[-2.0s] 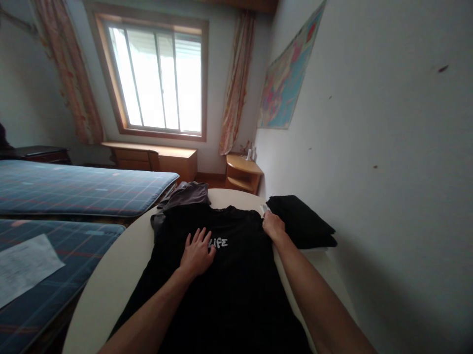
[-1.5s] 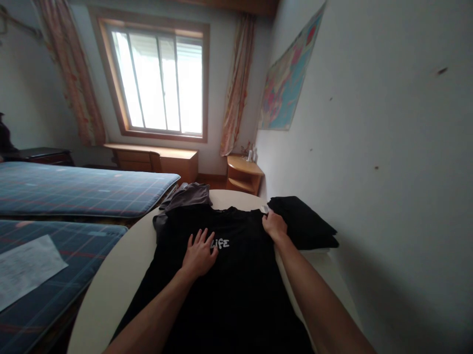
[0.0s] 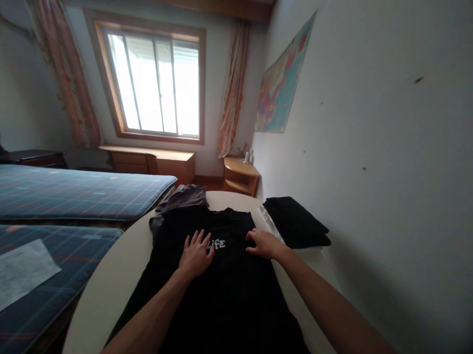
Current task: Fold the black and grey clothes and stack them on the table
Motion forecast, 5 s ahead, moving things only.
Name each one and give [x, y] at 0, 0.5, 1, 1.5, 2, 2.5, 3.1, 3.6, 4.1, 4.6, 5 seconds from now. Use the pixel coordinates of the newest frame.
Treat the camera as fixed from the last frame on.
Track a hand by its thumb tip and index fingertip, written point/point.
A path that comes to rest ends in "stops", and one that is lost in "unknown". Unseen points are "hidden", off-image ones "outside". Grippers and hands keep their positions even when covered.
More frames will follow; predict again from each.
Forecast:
right hand: [249, 250]/[248, 242] [247, 230]/[248, 232] unknown

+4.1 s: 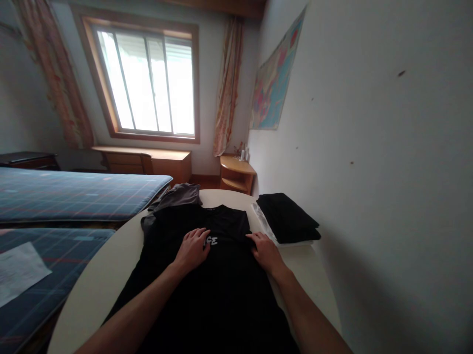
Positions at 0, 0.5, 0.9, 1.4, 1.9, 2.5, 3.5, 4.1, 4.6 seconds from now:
black printed T-shirt: [204, 277] [201, 275] [199, 275] [199, 268] [198, 265] [199, 270] [202, 286] [204, 280] [203, 276]
left hand: [208, 242]/[211, 231] [231, 227]/[233, 225] [227, 225]/[230, 223] [241, 215]/[244, 211] [242, 216]/[244, 210] [247, 238]/[246, 228] [242, 315]/[252, 285] [230, 270]/[233, 248] [234, 250]/[233, 234]

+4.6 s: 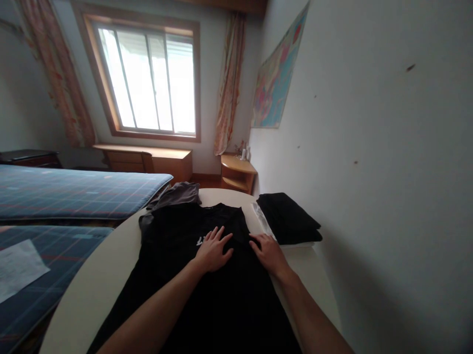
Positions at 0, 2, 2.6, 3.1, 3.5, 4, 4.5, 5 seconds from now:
black printed T-shirt: [201, 276] [201, 273] stops
left hand: [232, 251]/[232, 234] [232, 248]/[235, 236] [228, 245]/[230, 233] [229, 247]/[230, 231] [218, 242]/[218, 226] [217, 243]/[218, 226] [224, 244]/[227, 229] [228, 246]/[229, 230]
right hand: [251, 241]/[249, 236] [249, 229]/[251, 226] [241, 212]/[244, 213] [239, 210]/[241, 207] [223, 222]/[232, 213] [224, 226]/[224, 226] [230, 217]/[236, 210] [242, 216]/[244, 215]

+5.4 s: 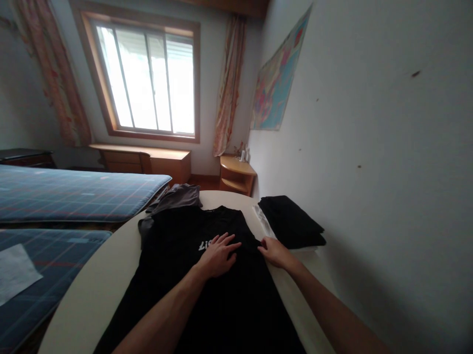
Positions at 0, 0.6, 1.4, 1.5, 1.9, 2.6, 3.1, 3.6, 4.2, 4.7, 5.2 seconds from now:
black printed T-shirt: [201, 279] [200, 288] [200, 288] [200, 288] [200, 286] [200, 287] [200, 291] [193, 294] [194, 291] [198, 277] [197, 276]
left hand: [234, 256]/[242, 244] [270, 328]/[283, 300] [258, 264]/[261, 250] [256, 261]/[259, 248] [252, 236]/[253, 234] [247, 243]/[246, 239] [248, 238]/[247, 236] [228, 240]/[231, 238] [223, 244]/[226, 243] stops
right hand: [259, 246]/[260, 247] [264, 250]/[261, 244] [264, 255]/[261, 241] [266, 255]/[263, 241] [265, 255]/[257, 242] [266, 292]/[270, 291] [284, 343]/[275, 315] outside/[228, 338] [230, 312]/[225, 308] [227, 223]/[225, 219] [221, 219]/[225, 211]

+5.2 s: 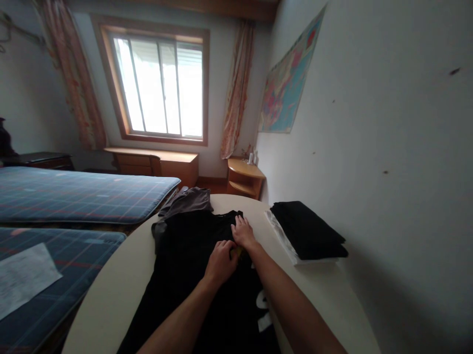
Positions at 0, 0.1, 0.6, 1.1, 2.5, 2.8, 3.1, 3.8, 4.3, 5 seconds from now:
black printed T-shirt: [210, 284] [210, 284] [209, 283] [209, 289] [208, 292] [206, 290] [206, 290] [237, 291] [235, 296] [231, 290]
left hand: [233, 253]/[238, 250] [232, 252]/[235, 250] [233, 253]/[235, 252] [236, 288]/[247, 289] [235, 309]/[238, 312] [254, 329]/[253, 326] [265, 329]/[276, 328] [308, 339]/[310, 334] [207, 247]/[206, 237] [178, 240]/[177, 231]
right hand: [233, 225]/[237, 216] [232, 224]/[234, 216] [241, 223]/[241, 221] [243, 234]/[247, 236] [242, 233]/[245, 233] [241, 232]/[244, 232] [241, 230]/[242, 230] [270, 233]/[263, 227] [253, 235]/[253, 229] [236, 244]/[237, 236]

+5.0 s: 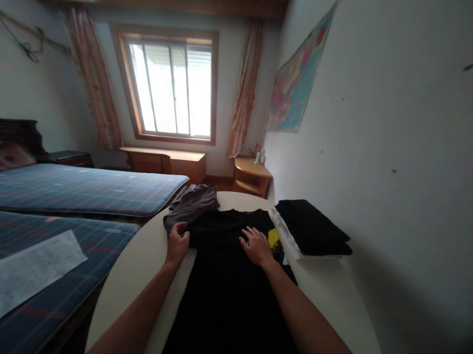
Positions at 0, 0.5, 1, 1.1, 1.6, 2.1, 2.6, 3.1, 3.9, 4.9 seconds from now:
left hand: [187, 231]/[186, 224] [183, 228]/[185, 219] [185, 223]/[182, 223] [184, 220]/[182, 222] [190, 215]/[188, 205] [192, 215]/[194, 212] [210, 241]/[221, 225] [203, 244]/[206, 240] [200, 248]/[210, 248] [198, 245]/[205, 241]
right hand: [241, 238]/[242, 230] [233, 247]/[230, 240] [234, 246]/[231, 240] [233, 246]/[231, 240] [228, 254]/[222, 247] outside/[160, 334] [231, 227]/[227, 231] [228, 226]/[229, 222] [215, 211]/[219, 214] [212, 218]/[211, 216]

